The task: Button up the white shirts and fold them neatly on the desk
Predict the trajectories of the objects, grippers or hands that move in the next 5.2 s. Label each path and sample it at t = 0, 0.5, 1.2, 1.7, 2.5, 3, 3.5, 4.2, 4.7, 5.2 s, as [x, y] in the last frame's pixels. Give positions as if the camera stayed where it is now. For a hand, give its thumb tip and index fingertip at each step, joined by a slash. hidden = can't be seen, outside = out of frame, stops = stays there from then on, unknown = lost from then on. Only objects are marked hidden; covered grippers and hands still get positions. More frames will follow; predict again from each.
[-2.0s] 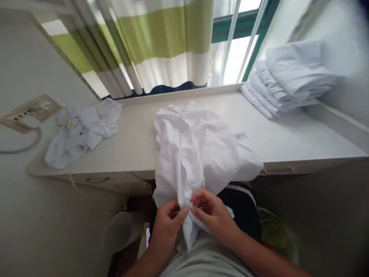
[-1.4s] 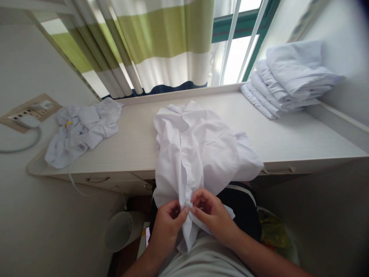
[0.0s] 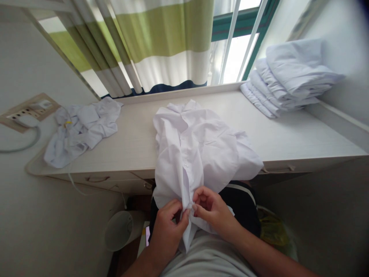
white long-sleeved collared shirt: [195, 159] [194, 159] [191, 161] [189, 147] [157, 86] [162, 133] [181, 171] [197, 184] [193, 189] [198, 195]
left hand: [189, 209]/[187, 220] [190, 208]/[192, 209] [148, 158]/[147, 168] [168, 101]/[167, 108] unknown
right hand: [191, 206]/[195, 202] [192, 208]/[194, 204] [234, 152]/[228, 155] [195, 105]/[197, 107] unknown

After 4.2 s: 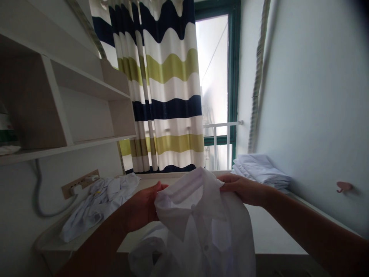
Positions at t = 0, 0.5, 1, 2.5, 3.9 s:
white long-sleeved collared shirt: [199, 239] [198, 244] [200, 244] [206, 231] [192, 231]
left hand: [162, 182]/[172, 190] [161, 205]/[171, 215] [168, 190]/[174, 196] [173, 181]/[165, 194] [191, 196]/[193, 189]
right hand: [216, 189]/[207, 188] [214, 199]/[204, 191] [210, 195]/[206, 199] [223, 176]/[223, 184] [203, 187]/[207, 192]

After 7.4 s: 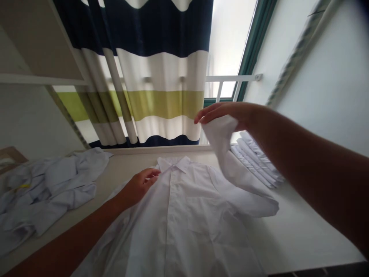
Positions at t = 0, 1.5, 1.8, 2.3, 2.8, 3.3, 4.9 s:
white long-sleeved collared shirt: [179, 219] [175, 222] [181, 222] [189, 213] [191, 209] [193, 212] [175, 232]
left hand: [159, 176]/[162, 174] [139, 183]/[140, 180] [156, 173]/[157, 170] [232, 172]/[219, 172] [232, 167]/[228, 166] [243, 173]/[238, 171] outside
right hand: [201, 114]/[198, 123] [242, 212]/[233, 197] [242, 207]/[237, 191] [244, 205]/[241, 194] [252, 211]/[236, 194] [252, 212]/[243, 206] [155, 207]/[150, 194]

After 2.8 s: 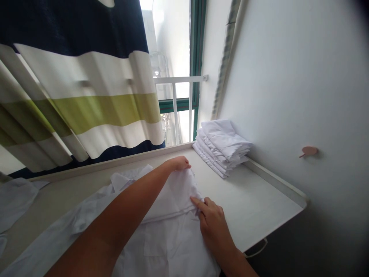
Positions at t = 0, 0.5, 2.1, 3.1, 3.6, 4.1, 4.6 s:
white long-sleeved collared shirt: [147, 229] [149, 231] [131, 262] [130, 261] [122, 264] [144, 253] [137, 257]
left hand: [191, 168]/[188, 167] [200, 172]/[197, 171] outside unknown
right hand: [204, 211]/[191, 198] [203, 213]/[197, 209] [95, 246]/[90, 228] outside/[68, 257] outside/[37, 256] [154, 198]/[150, 205] [96, 246]/[114, 220]

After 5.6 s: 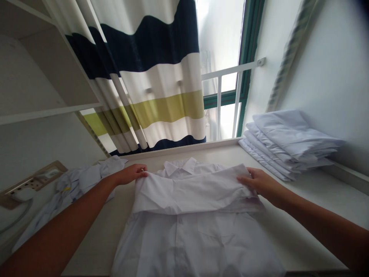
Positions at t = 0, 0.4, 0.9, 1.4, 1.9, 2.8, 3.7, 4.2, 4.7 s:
white long-sleeved collared shirt: [190, 219] [190, 219] [188, 223] [187, 226] [186, 227] [186, 234] outside outside [193, 262]
left hand: [150, 174]/[145, 176] [151, 180]/[148, 184] [136, 213]/[143, 202] [130, 214]/[138, 198] [126, 221]/[135, 201] unknown
right hand: [235, 177]/[234, 176] [244, 185]/[245, 182] [240, 204]/[230, 195] [246, 224]/[231, 205] [245, 225]/[229, 204] outside outside outside outside

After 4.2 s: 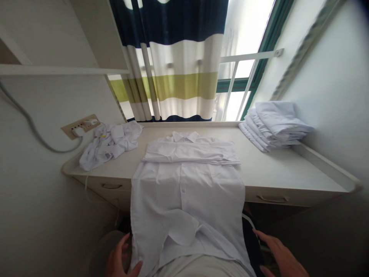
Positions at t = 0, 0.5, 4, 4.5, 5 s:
white long-sleeved collared shirt: [187, 194] [189, 185] [191, 161] [188, 155] [188, 159]
left hand: [138, 255]/[132, 238] [187, 235]/[193, 222] [134, 140]/[130, 140] [165, 132]/[161, 135] [164, 131]/[163, 131]
right hand: [261, 265]/[253, 235] [210, 223]/[209, 226] unknown

